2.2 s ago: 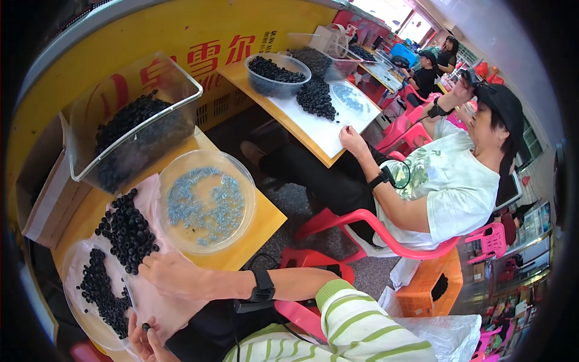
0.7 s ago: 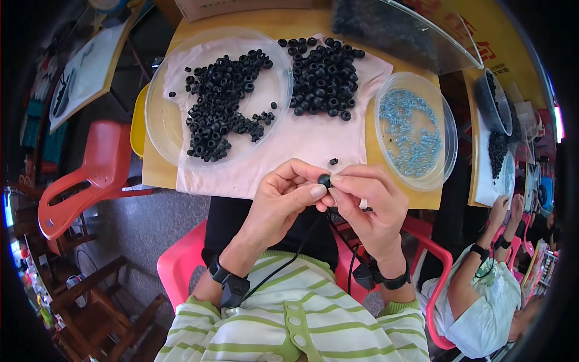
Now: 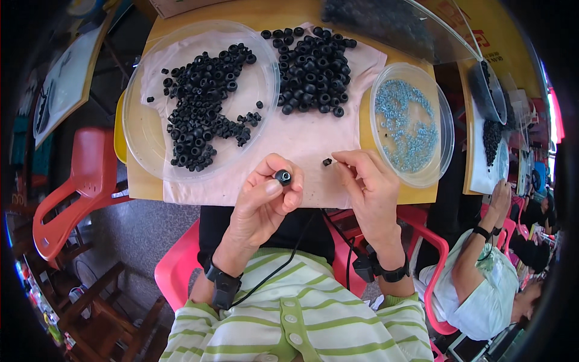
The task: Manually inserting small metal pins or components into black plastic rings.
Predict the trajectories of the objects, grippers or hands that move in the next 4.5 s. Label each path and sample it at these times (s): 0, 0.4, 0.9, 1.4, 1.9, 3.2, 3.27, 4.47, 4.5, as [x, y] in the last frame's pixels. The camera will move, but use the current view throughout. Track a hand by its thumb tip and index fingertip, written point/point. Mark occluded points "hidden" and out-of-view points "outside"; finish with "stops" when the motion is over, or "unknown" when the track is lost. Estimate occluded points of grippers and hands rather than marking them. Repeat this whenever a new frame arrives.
black plastic ring: [283, 177] [290, 179] [295, 178] [294, 182] [314, 188] [320, 192] [320, 194] [315, 193] [314, 193]
small black plastic insert: [327, 162] hidden hidden hidden [333, 182] [330, 190] [330, 191] [322, 191] [322, 190]
left hand: [281, 179]/[286, 172] [282, 184]/[288, 168] [286, 183]/[293, 168] [285, 186]/[291, 175] [306, 196]/[309, 182] [314, 201]/[316, 189] [315, 201]/[316, 189] [309, 200]/[311, 193] [309, 199]/[311, 193]
right hand: [342, 169]/[341, 157] [337, 175]/[332, 163] [332, 176]/[330, 170] [338, 172]/[337, 164] [340, 183]/[337, 169] [339, 191]/[337, 180] [338, 193]/[337, 181] [328, 195]/[332, 189] [327, 195]/[332, 188]

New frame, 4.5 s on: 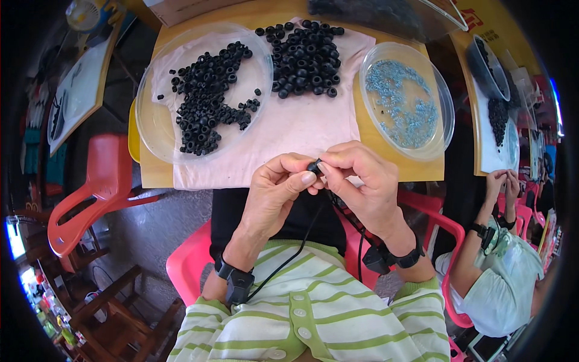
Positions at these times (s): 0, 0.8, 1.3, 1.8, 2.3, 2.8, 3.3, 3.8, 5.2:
black plastic ring: [313, 168] [311, 166] [311, 155] [342, 126] hidden hidden hidden hidden hidden
left hand: [308, 176]/[310, 169] [304, 171]/[306, 163] [297, 160]/[309, 153] [296, 151]/[312, 145] [245, 114]/[245, 98] [253, 103]/[255, 94] [174, 129]/[170, 110] [204, 104]/[204, 89] [304, 164]/[305, 144]
right hand: [326, 170]/[329, 161] [319, 173]/[324, 163] [319, 163]/[323, 146] [349, 136]/[357, 112] outside [397, 122]/[398, 112] [394, 112]/[397, 100] [398, 111]/[400, 103] [405, 122]/[406, 117]

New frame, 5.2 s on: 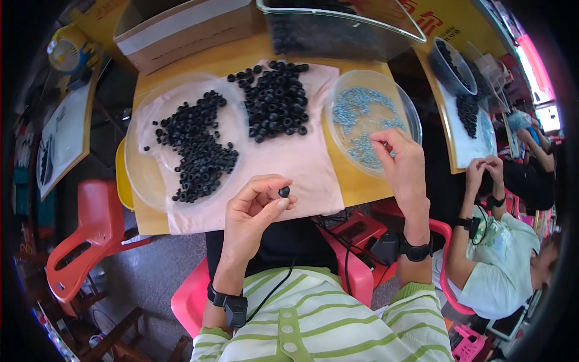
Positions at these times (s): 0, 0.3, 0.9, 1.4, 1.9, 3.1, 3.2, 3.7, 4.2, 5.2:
black plastic ring: [284, 192] [291, 184] [287, 179] [296, 192] [295, 199] [281, 194] [278, 194] [276, 192] [278, 187] [279, 181]
small black plastic insert: hidden hidden hidden hidden hidden hidden hidden [288, 161] [287, 165] [284, 176]
left hand: [285, 201]/[283, 184] [289, 191]/[291, 176] [283, 183]/[287, 168] [286, 195]/[295, 181] [285, 204]/[293, 187] [272, 199]/[277, 190] [270, 199]/[275, 190] [269, 198]/[272, 187] [271, 193]/[274, 180] [275, 190]/[273, 183]
right hand: [373, 145]/[374, 141] [365, 143]/[366, 139] [352, 139]/[355, 135] [342, 181]/[341, 170] [304, 207]/[305, 197] [239, 141]/[239, 139] [245, 141]/[244, 136] [302, 161]/[299, 153] [294, 166]/[290, 159] [293, 184]/[290, 172]

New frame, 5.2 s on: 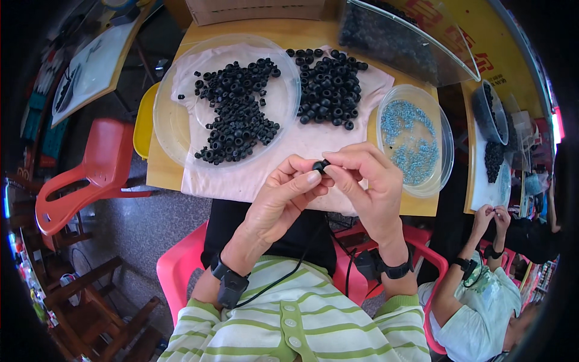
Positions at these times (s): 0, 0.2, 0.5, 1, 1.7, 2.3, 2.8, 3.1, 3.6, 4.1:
black plastic ring: [318, 167] [322, 167] [332, 169] [443, 22] hidden hidden hidden hidden hidden hidden
black plastic ring: hidden hidden hidden hidden hidden [327, 181] [306, 180] [296, 180] stops
left hand: [311, 175]/[311, 167] [314, 174]/[313, 168] [323, 174]/[323, 168] [254, 101]/[255, 93] [299, 129]/[303, 116] [320, 186]/[325, 174] [305, 188]/[306, 179] [294, 185]/[291, 173] stops
right hand: [331, 174]/[333, 162] [330, 181]/[332, 158] [335, 181]/[341, 162] [440, 29]/[447, 25] [413, 150]/[414, 143] [327, 130]/[330, 125] [268, 98]/[269, 96] [267, 99]/[269, 95] [341, 165]/[346, 159] [406, 167]/[410, 161]

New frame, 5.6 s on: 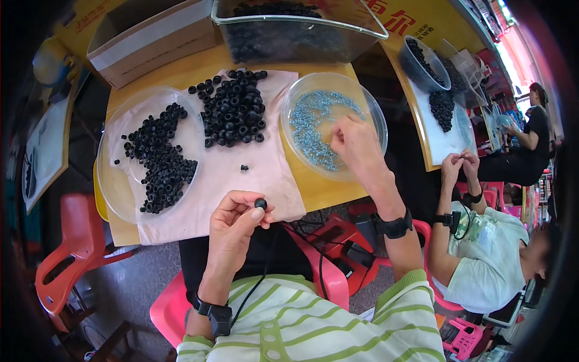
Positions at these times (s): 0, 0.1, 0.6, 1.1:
right hand: [339, 133]/[339, 128] [338, 133]/[338, 125] [277, 197]/[270, 182] [278, 203]/[270, 192]

